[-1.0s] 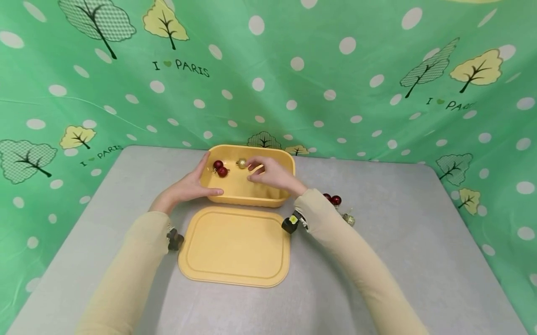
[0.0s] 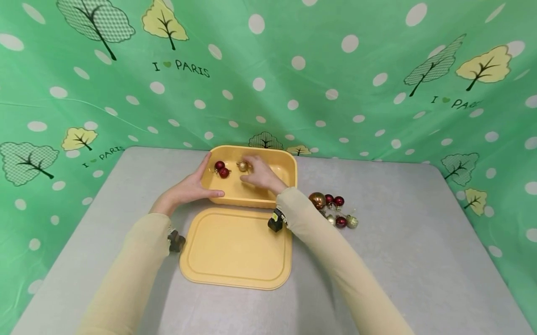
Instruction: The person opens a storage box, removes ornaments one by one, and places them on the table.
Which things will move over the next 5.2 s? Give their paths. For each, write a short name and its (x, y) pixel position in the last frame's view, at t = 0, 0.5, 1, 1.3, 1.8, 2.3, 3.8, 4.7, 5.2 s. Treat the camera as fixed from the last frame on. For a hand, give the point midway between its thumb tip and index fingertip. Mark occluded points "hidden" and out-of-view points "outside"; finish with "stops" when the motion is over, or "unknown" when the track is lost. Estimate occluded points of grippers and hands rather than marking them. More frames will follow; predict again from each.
small gold ball ornament: (243, 167) (240, 174) (239, 177) (241, 179) (249, 182) (261, 183) (335, 200) (352, 202) (350, 203)
right hand: (236, 168) (234, 177) (233, 176) (235, 178) (246, 181) (259, 184) (334, 200) (350, 202) (348, 203)

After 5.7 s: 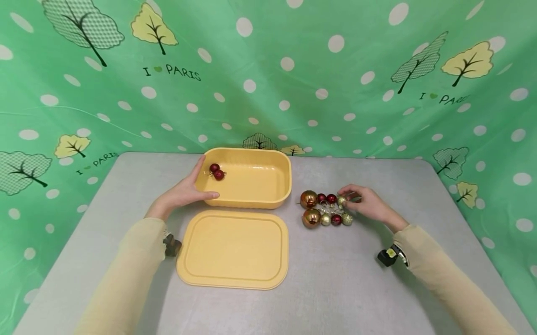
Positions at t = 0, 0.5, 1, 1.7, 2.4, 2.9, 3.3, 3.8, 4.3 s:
right hand: (339, 200) (344, 192) (322, 182) (281, 176) (250, 179) (232, 178) (219, 176) (211, 177) (214, 181)

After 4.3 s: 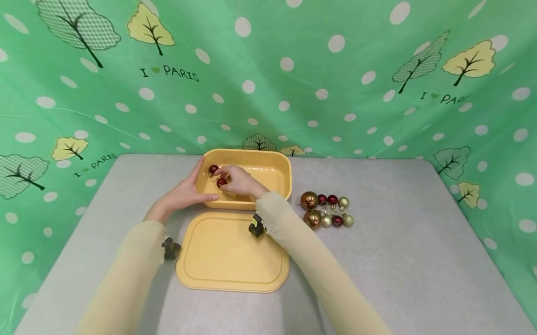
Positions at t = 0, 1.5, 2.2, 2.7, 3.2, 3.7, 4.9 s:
small red ball ornament: (222, 182) (243, 181) (288, 182) (319, 187) (342, 193) (357, 208) (361, 223)
right hand: (213, 182) (238, 182) (285, 180) (317, 186) (341, 192) (355, 208) (361, 224)

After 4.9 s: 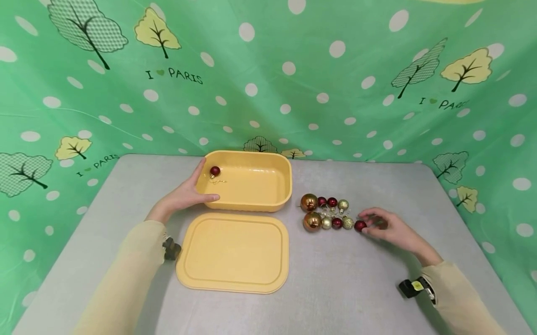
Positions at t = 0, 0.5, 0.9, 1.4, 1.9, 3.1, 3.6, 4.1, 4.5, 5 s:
right hand: (361, 226) (358, 225) (358, 225) (355, 202) (335, 175) (246, 167) (226, 163) (214, 171) (209, 172) (211, 183)

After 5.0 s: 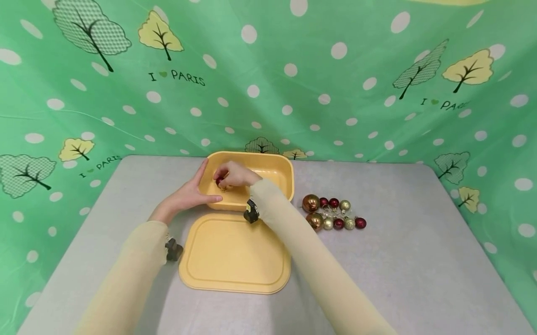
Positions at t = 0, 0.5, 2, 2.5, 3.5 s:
small red ball ornament: (220, 180) (223, 178) (275, 195) (309, 199) (354, 207)
right hand: (213, 184) (216, 180) (269, 197) (306, 199) (350, 208)

